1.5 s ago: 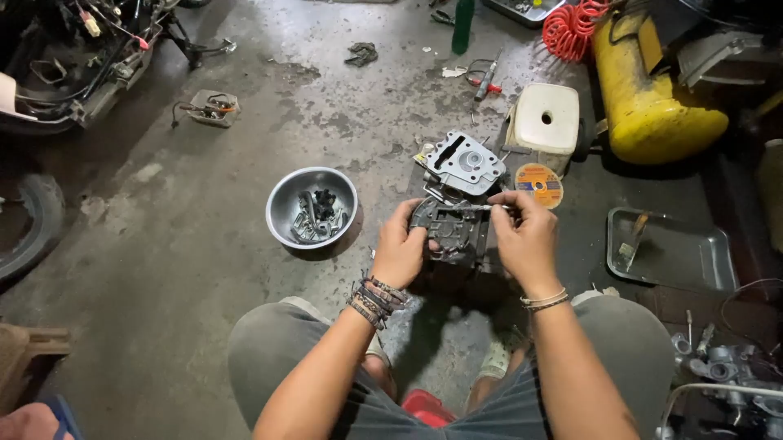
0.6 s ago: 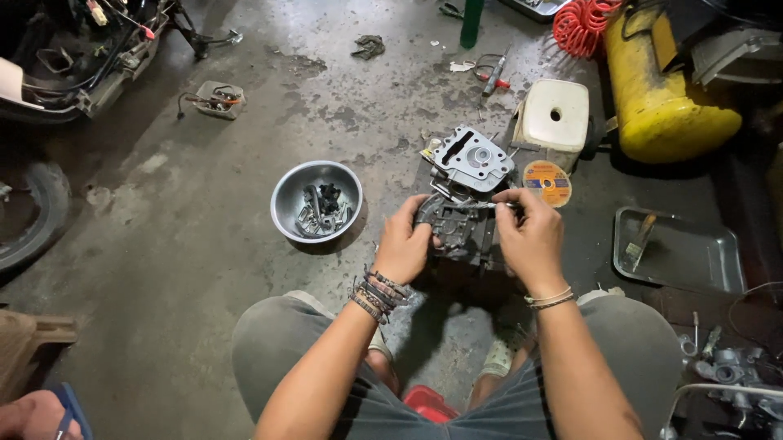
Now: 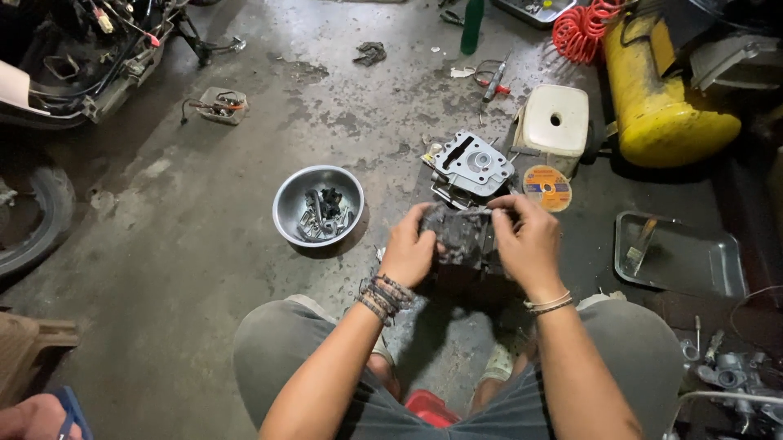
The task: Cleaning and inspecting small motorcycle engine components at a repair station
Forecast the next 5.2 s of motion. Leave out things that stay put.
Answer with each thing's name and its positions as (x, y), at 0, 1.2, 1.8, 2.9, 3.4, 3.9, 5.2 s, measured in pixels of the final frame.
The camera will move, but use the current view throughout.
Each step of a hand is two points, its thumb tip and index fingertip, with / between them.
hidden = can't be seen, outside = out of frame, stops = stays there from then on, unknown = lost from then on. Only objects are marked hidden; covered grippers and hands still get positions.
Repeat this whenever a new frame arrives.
round gray slotted metal engine plate: (454, 232) (434, 227) stops
thin metal scraper blade: (480, 211) (459, 206) (437, 212) (443, 208) (465, 206) (499, 185) (501, 198)
small pale metal cover with pipe: (380, 254) (380, 254) (380, 254) hidden (359, 158) (451, 183) (490, 230)
left hand: (427, 238)/(439, 208) (388, 211)/(379, 209) (390, 266)/(380, 257) (363, 248)/(364, 246) (358, 152)/(353, 146) (414, 173)/(414, 163) (469, 231)/(463, 221)
right hand: (499, 212)/(491, 209) (475, 219)/(465, 202) (452, 233)/(444, 212) (454, 229)/(447, 207) (494, 216)/(484, 206) (517, 205)/(503, 192) (499, 217)/(503, 185)

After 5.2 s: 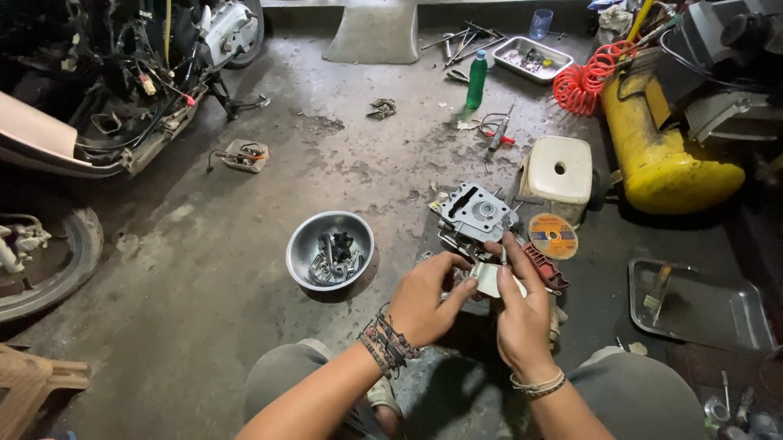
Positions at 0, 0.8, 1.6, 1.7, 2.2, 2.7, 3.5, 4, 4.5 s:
thin metal scraper blade: (504, 248) (501, 242) (503, 281) (509, 271) (511, 276) (500, 289) (493, 300) stops
small pale metal cover with pipe: (492, 280) (462, 270) (450, 278) (457, 283) (481, 297) stops
left hand: (473, 280)/(467, 270) (440, 261)/(431, 265) (428, 267)/(425, 265) (437, 272)/(433, 268) (464, 292)/(455, 296) (477, 305)/(466, 314) (479, 311)/(469, 304) stops
right hand: (503, 267)/(505, 235) (525, 261)/(519, 251) (521, 263)/(519, 280) (528, 257)/(526, 272) (520, 291)/(529, 288) (498, 293)/(500, 284) (502, 314)/(508, 307) (491, 313)/(496, 308) (496, 316)/(500, 309)

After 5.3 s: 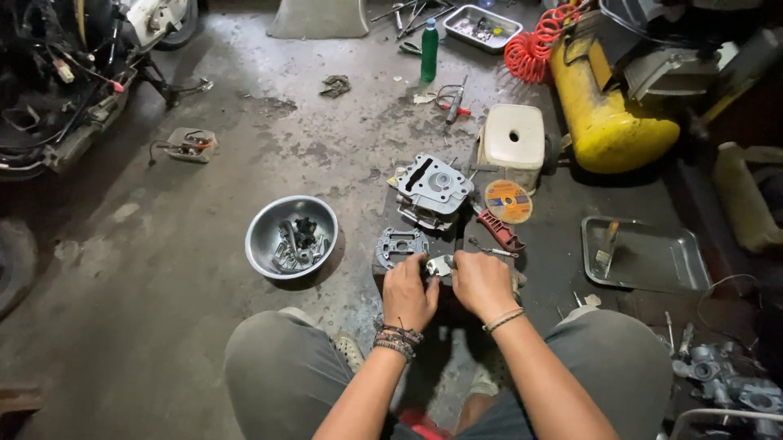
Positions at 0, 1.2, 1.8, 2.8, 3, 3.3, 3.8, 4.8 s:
left hand: (435, 281)/(425, 259) (430, 274)/(424, 241) (432, 279)/(425, 244) (437, 279)/(421, 243) (433, 271)/(425, 241) (433, 276)/(419, 247) (423, 272)/(407, 243) (423, 277)/(409, 250)
right hand: (455, 272)/(462, 273) (456, 269)/(463, 268) (462, 261)/(472, 263) (464, 259)/(469, 259) (459, 260)/(463, 258) (452, 277)/(454, 267) (446, 275)/(451, 270) (440, 276)/(447, 276)

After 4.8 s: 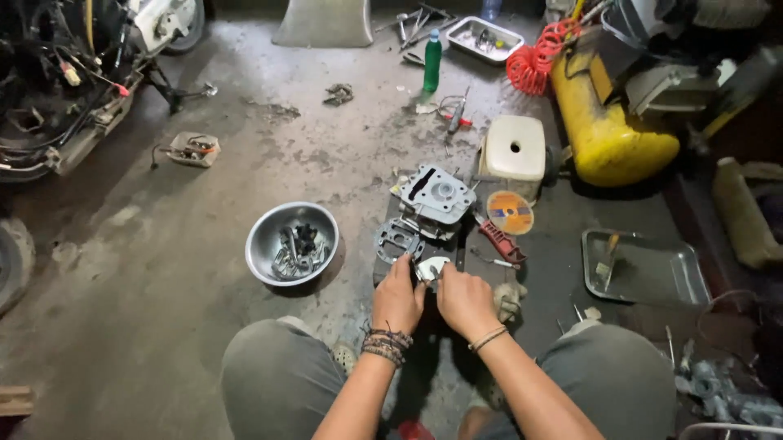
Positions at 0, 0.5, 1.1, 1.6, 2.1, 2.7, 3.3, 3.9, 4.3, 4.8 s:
thin metal scraper blade: (436, 271) (444, 270) (436, 267) (435, 274) (443, 278) (451, 265) (446, 270) (441, 273) (473, 252) (467, 268)
small pale metal cover with pipe: (431, 268) (433, 266) (430, 267) (435, 268) (436, 266) (436, 268) (435, 266) (427, 269) (441, 274) (447, 275)
left hand: (424, 284)/(410, 257) (427, 280)/(411, 253) (425, 281)/(411, 252) (428, 280)/(413, 253) (434, 284)/(415, 258) (436, 287)/(417, 264) (433, 286)/(417, 263) (432, 289)/(409, 274) (446, 297)/(426, 283) (455, 301)/(434, 285)
right hand: (441, 283)/(448, 284) (452, 279)/(456, 275) (446, 276)/(449, 277) (442, 284)/(451, 281) (450, 279)/(457, 279) (454, 274)/(462, 274) (457, 273)/(459, 269) (451, 285)/(452, 276) (480, 260)/(478, 250) (472, 277)/(471, 270)

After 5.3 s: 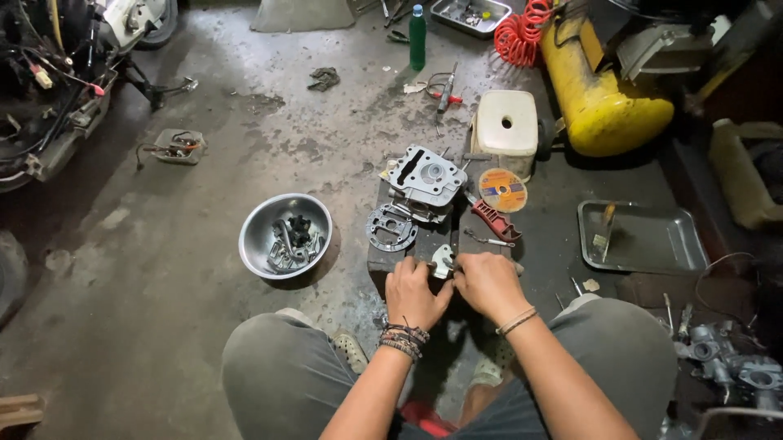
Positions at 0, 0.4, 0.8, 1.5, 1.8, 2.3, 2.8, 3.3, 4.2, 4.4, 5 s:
thin metal scraper blade: (451, 264) (449, 255) (452, 256) (460, 247) (454, 262) (450, 255) (452, 267) (452, 255) (449, 262) (448, 255) (456, 267)
left hand: (451, 287)/(428, 277) (451, 287)/(427, 278) (450, 286)/(428, 277) (454, 281)/(426, 273) (451, 280)/(431, 260) (448, 282)/(428, 256) (448, 283)/(425, 262) (449, 282)/(424, 259) (447, 281)/(424, 258) (447, 281)/(425, 260) (432, 277)/(424, 259)
right hand: (458, 276)/(466, 276) (458, 264)/(463, 267) (463, 260)/(468, 262) (467, 251)/(468, 244) (461, 269)/(458, 264) (457, 267)/(458, 265) (457, 275)/(458, 274) (460, 266)/(461, 267) (460, 268)/(460, 267) (457, 263)/(458, 260) (460, 271)/(460, 269)

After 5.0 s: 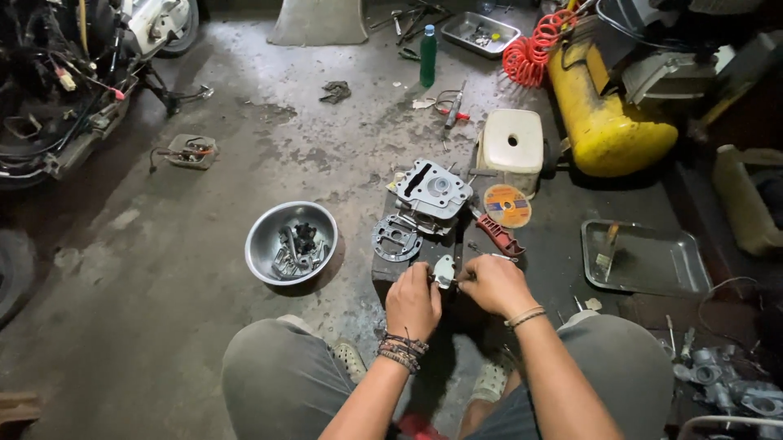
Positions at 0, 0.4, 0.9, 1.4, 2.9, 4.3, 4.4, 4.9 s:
thin metal scraper blade: (459, 280) (453, 268) (448, 282) (454, 270) (456, 267) (460, 265) (458, 262) (455, 271)
right hand: (462, 284)/(463, 282) (462, 272)/(460, 270) (456, 283)/(456, 281) (459, 272)/(458, 269) (460, 272)/(460, 269) (463, 271)/(464, 268) (468, 267)/(470, 265) (460, 272)/(462, 271)

